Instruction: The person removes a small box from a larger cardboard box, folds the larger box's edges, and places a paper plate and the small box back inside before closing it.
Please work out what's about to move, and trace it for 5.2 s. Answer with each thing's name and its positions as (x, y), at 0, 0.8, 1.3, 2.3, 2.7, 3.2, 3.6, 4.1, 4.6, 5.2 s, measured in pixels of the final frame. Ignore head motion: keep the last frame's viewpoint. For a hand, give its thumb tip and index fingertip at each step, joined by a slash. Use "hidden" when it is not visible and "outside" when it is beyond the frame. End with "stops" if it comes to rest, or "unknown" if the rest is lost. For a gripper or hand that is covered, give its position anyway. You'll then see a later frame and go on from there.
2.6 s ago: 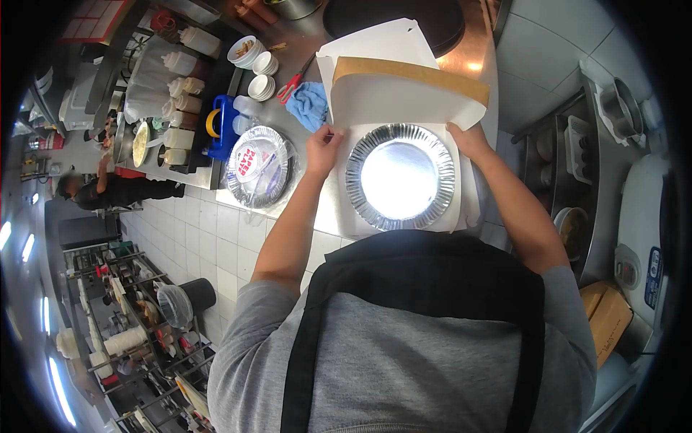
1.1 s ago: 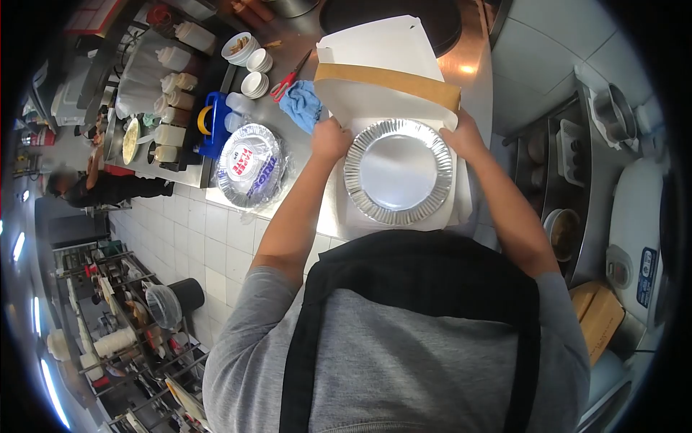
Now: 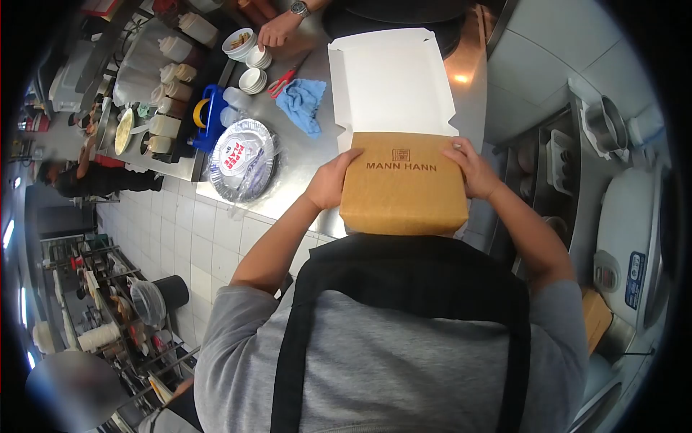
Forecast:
brown Mann Hann takeout box with white inside: (404, 182) (392, 123) (393, 126) (402, 124) (399, 125) (399, 124) (392, 113) (387, 155) (377, 190) (384, 203)
left hand: (363, 183)/(359, 149) (360, 164)/(345, 123) (361, 174)/(346, 133) (395, 177)/(394, 140) (396, 188)/(394, 148) (369, 134)/(342, 113) (371, 128)/(340, 102) (360, 176)/(327, 135) (349, 217)/(312, 177) (353, 230)/(314, 184)
right hand: (450, 180)/(442, 150) (423, 168)/(437, 119) (424, 173)/(436, 123) (446, 168)/(450, 161) (452, 161)/(454, 154) (443, 133)/(455, 120) (438, 108)/(439, 103) (442, 122)/(441, 108) (443, 161)/(434, 148) (419, 139)/(431, 105)

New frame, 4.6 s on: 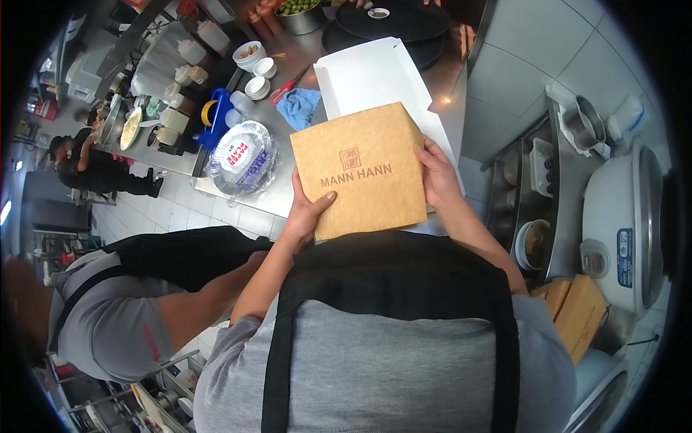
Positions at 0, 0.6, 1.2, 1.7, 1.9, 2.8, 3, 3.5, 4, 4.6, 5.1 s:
brown Mann Hann takeout box with white inside: (360, 172) (366, 180) (355, 196) (351, 171) (356, 180) (406, 146) (404, 147) (407, 145) (410, 142) (397, 142) (395, 158)
left hand: (335, 196)/(304, 162) (337, 202)/(305, 165) (311, 185)/(315, 183) (307, 212)/(330, 209) (308, 212)/(330, 210) (368, 146)/(368, 109) (363, 141)/(369, 112) (367, 133)/(368, 109) (386, 148)/(370, 106) (364, 143)/(349, 113) (378, 154)/(386, 118)
right hand: (418, 144)/(410, 136) (394, 120)/(406, 98) (387, 178)/(379, 171) (409, 196)/(409, 169) (396, 186)/(399, 128) (412, 159)/(380, 137) (405, 158)/(380, 138) (392, 155)/(368, 140) (397, 138)/(376, 104) (432, 139)/(421, 99) (437, 158)/(412, 133)

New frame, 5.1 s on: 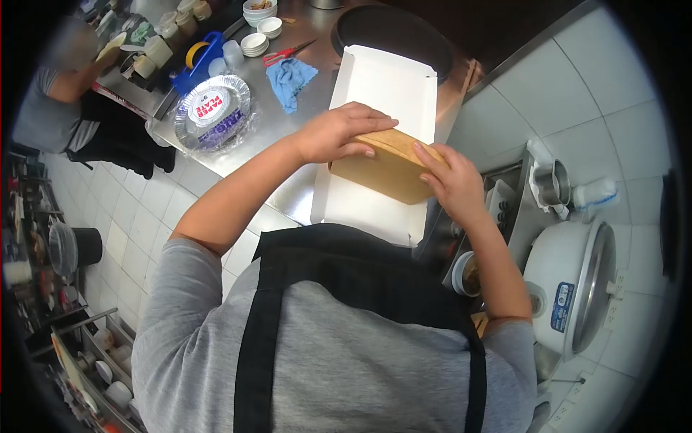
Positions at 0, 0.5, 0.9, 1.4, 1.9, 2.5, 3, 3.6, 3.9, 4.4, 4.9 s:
brown Mann Hann takeout box with white inside: (389, 165) (390, 161) (397, 163) (402, 162) (377, 164) (404, 165) (386, 155) (352, 138) (353, 126) (370, 143) (376, 156)
left hand: (374, 155)/(395, 124) (371, 149)/(386, 135) (382, 146)/(386, 128) (389, 132)/(385, 127) (379, 124)/(375, 122) (369, 118)/(364, 105) (399, 165)/(424, 127) (324, 143)/(332, 106) (337, 121)/(311, 70) (333, 141)/(320, 103) (316, 181)/(312, 159)
right hand: (426, 177)/(415, 147) (429, 172)/(427, 149) (408, 163)/(407, 143) (411, 139)/(411, 138) (410, 136)/(413, 138) (450, 146)/(447, 153) (451, 164)/(479, 136) (403, 171)/(407, 140) (417, 160)/(431, 128) (412, 173)/(455, 148) (386, 201)/(402, 185)

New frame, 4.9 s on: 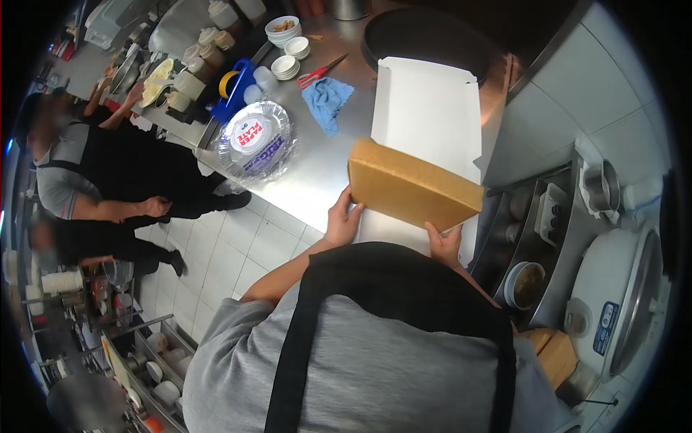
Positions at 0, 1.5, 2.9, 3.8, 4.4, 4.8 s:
brown Mann Hann takeout box with white inside: (414, 185) (584, 358) (526, 413) stops
flat white and brown cardboard box blank: (424, 160) (424, 160) (414, 140) (404, 126) (379, 128) (391, 151)
left hand: (361, 205)/(356, 183) (401, 265)/(425, 236) (377, 204)/(374, 202) (407, 205)/(407, 204) (350, 215)/(356, 206) (370, 229)/(384, 213)
right hand: (432, 223)/(447, 206) (543, 349)/(556, 359) (487, 281)/(489, 264) (430, 211)/(436, 209) (440, 236)/(431, 227) (449, 190)/(429, 172)

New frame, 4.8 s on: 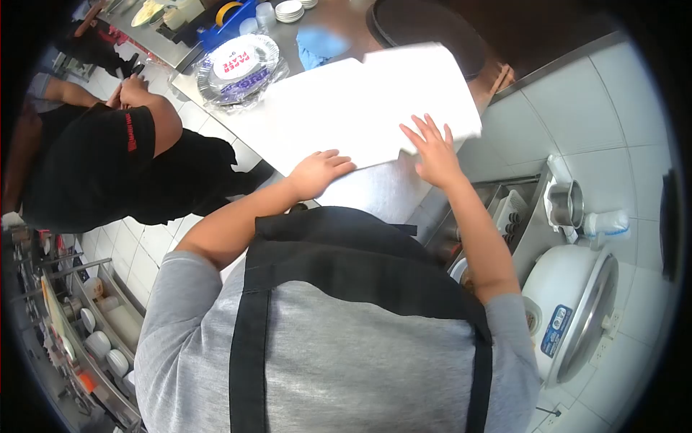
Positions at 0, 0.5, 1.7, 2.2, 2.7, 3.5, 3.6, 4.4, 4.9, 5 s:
flat white and brown cardboard box blank: (368, 110) (377, 136) (371, 122) (374, 118) (373, 119) (379, 120) (381, 128) (419, 91) (364, 154) (364, 152)
left hand: (331, 176)/(349, 163) (336, 179)/(335, 172) (375, 145)/(377, 130) (303, 123)/(315, 97) (368, 139)/(380, 112) (381, 176)/(391, 154) (389, 180)/(394, 167) (378, 163)/(390, 155) (333, 201)/(340, 183) (331, 202)/(337, 184)
right hand: (420, 153)/(406, 129) (392, 193)/(394, 185) (377, 133)/(382, 111) (410, 146)/(414, 122) (380, 138)/(383, 111) (517, 207)/(524, 206) (515, 217)/(519, 216) (470, 170)/(466, 148) (387, 205)/(387, 198) (381, 201)/(385, 197)

